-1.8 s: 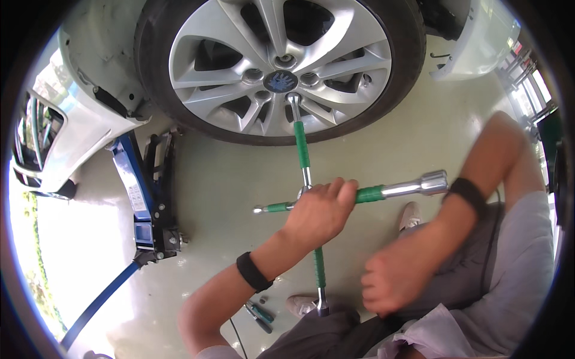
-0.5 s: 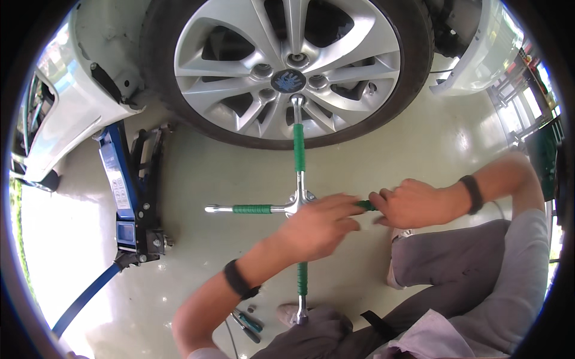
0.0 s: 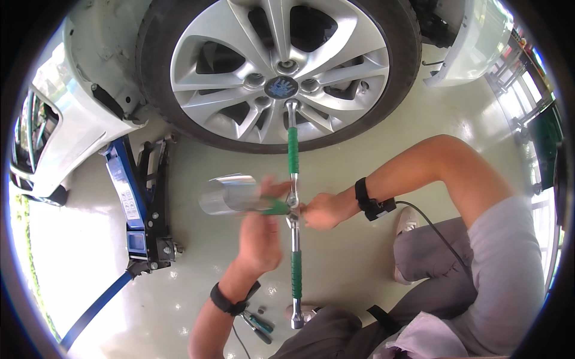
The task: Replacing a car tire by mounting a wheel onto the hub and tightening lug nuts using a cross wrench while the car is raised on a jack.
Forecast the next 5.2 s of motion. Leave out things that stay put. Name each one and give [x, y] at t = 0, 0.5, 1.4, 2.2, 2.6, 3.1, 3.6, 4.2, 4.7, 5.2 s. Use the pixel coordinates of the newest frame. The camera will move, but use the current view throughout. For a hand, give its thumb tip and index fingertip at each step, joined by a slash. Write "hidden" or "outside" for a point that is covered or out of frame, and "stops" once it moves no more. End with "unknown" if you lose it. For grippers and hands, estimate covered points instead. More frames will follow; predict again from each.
chrome cross wrench with green grips: [294, 209] [306, 208] [310, 207] [303, 213] [303, 209] [299, 209] [314, 206] [285, 205] [293, 209] [319, 204]
left hand: [284, 217]/[272, 180] [342, 212]/[347, 192] [349, 210]/[359, 182] [310, 208]/[299, 174] [361, 214]/[371, 195] [277, 213]/[268, 195] [353, 204]/[355, 194] [266, 204]/[262, 192] [280, 199]/[275, 196] [338, 204]/[340, 193]
right hand: [322, 228]/[314, 218] [376, 215]/[382, 197] [386, 245]/[370, 234] [344, 233]/[326, 219] [389, 221]/[389, 198] [330, 215]/[327, 206] [396, 244]/[388, 229] [320, 212]/[321, 201] [320, 216]/[314, 209] [393, 208]/[391, 185]

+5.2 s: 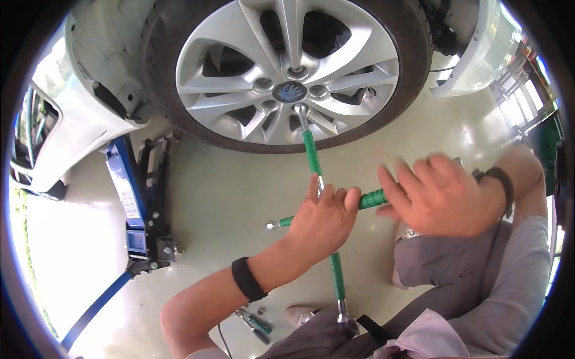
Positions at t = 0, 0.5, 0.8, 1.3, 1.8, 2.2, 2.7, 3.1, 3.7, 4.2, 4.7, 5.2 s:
chrome cross wrench with green grips: [325, 211] [302, 215] [299, 215] [323, 206] [317, 208] [305, 212] [299, 215] [304, 213] [315, 213] [314, 246] [313, 223] [304, 210]
left hand: [343, 211]/[345, 200] [275, 221]/[283, 220] [259, 207]/[266, 207] [307, 183]/[297, 188] [310, 182]/[300, 179] [345, 212]/[351, 199] [273, 233]/[253, 227] [304, 210]/[298, 199] [334, 211]/[333, 193] [318, 225]/[304, 238] [316, 203]/[312, 215] [315, 208]/[295, 211]
right hand: [397, 217]/[397, 195] [380, 224]/[393, 218] [355, 221]/[362, 212] [350, 227]/[351, 220] [346, 221]/[346, 211] [400, 245]/[394, 231] [343, 220]/[342, 206] [330, 229]/[331, 216] [385, 212]/[373, 196] [381, 243]/[376, 232] [380, 226]/[377, 213] [353, 218]/[347, 202]

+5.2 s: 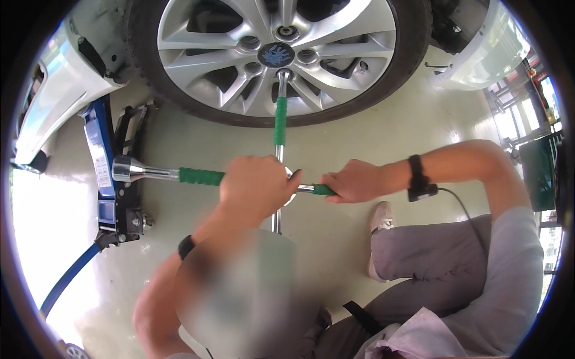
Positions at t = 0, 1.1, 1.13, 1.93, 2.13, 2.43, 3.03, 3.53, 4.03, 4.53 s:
chrome cross wrench with green grips: [279, 185] [283, 185] [281, 186] [295, 185] [287, 184] [284, 183] [301, 183] [288, 184] [311, 183] [297, 186]
left hand: [290, 182]/[269, 185] [377, 194]/[363, 186] [372, 196]/[358, 188] [343, 189]/[333, 170] [344, 193]/[341, 177] [310, 210]/[311, 190] [369, 187]/[373, 169] [290, 212]/[289, 192] [358, 184]/[355, 158] [335, 196]/[336, 183]
right hand: [332, 199]/[327, 182] [381, 200]/[372, 192] [391, 201]/[383, 192] [338, 272]/[335, 266] [392, 292]/[381, 281] [361, 206]/[365, 186] [335, 279]/[339, 273] [359, 202]/[365, 190] [332, 243]/[329, 240] [373, 206]/[351, 183]

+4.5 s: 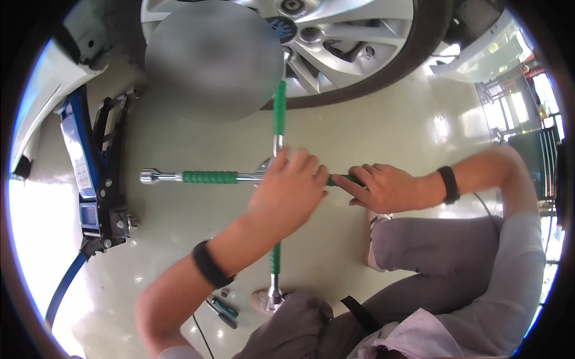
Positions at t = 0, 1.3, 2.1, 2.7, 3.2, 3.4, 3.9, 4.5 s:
chrome cross wrench with green grips: [277, 179] [310, 173] [295, 172] [290, 178] [220, 186] [212, 187] [205, 189] [205, 189]
left hand: [317, 189]/[318, 175] [359, 177]/[366, 163] [215, 146]/[240, 146] [330, 146]/[328, 173] [254, 192]/[239, 194] [250, 198]/[243, 184] [126, 215]/[124, 188] [95, 323]/[101, 313]
right hand: [358, 198]/[334, 175] [418, 279]/[413, 275] [337, 188]/[351, 184] [323, 176]/[325, 173] [295, 190]/[298, 183] [308, 181]/[309, 173] [493, 60]/[488, 55] [511, 125]/[484, 102]

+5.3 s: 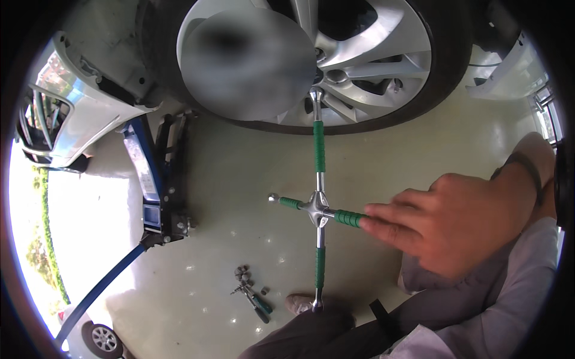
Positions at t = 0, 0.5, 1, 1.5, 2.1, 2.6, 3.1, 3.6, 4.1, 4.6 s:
chrome cross wrench with green grips: [319, 209] [323, 212] [310, 210] [316, 208] [304, 203] [309, 199] [328, 200] stops
left hand: [266, 337]/[268, 341] [265, 193]/[293, 199] [244, 185]/[251, 195] [225, 177]/[233, 201] [212, 178]/[229, 212] [196, 173]/[228, 207] [218, 176]/[241, 208] [226, 172]/[246, 204] [249, 181]/[252, 208] [248, 179]/[250, 211]
right hand: [418, 245]/[386, 223] [421, 248]/[428, 236] [440, 233]/[448, 216] [401, 219]/[403, 210] [367, 207]/[366, 199] [383, 209]/[381, 201] [420, 206]/[413, 199] [436, 209]/[433, 201] [415, 211]/[423, 203] [402, 205]/[404, 197]

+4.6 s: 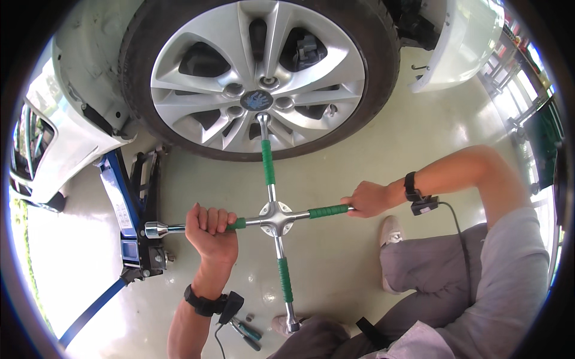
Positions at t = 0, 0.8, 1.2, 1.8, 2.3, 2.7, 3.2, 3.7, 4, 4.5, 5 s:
chrome cross wrench with green grips: [276, 218] [281, 222] [284, 217] [286, 217] [280, 212] [282, 213] [299, 219] [305, 221] [301, 215] [276, 217] [294, 201]
left hand: [197, 203]/[201, 228] [193, 207]/[196, 236] [191, 200]/[195, 229] [212, 204]/[212, 225] [173, 152]/[190, 208] [399, 145]/[362, 165] [389, 215]/[378, 208] [284, 206]/[321, 208] [266, 212]/[274, 218] [205, 207]/[212, 209] [236, 178]/[217, 176]
right hand: [348, 214]/[350, 207] [368, 222]/[378, 211] [375, 215]/[383, 203] [415, 208]/[433, 184] [338, 221]/[337, 210] [353, 204]/[338, 199] [431, 253]/[441, 231] [458, 219]/[462, 200] [469, 203]/[471, 184] [395, 216]/[380, 203] [339, 230]/[341, 223]

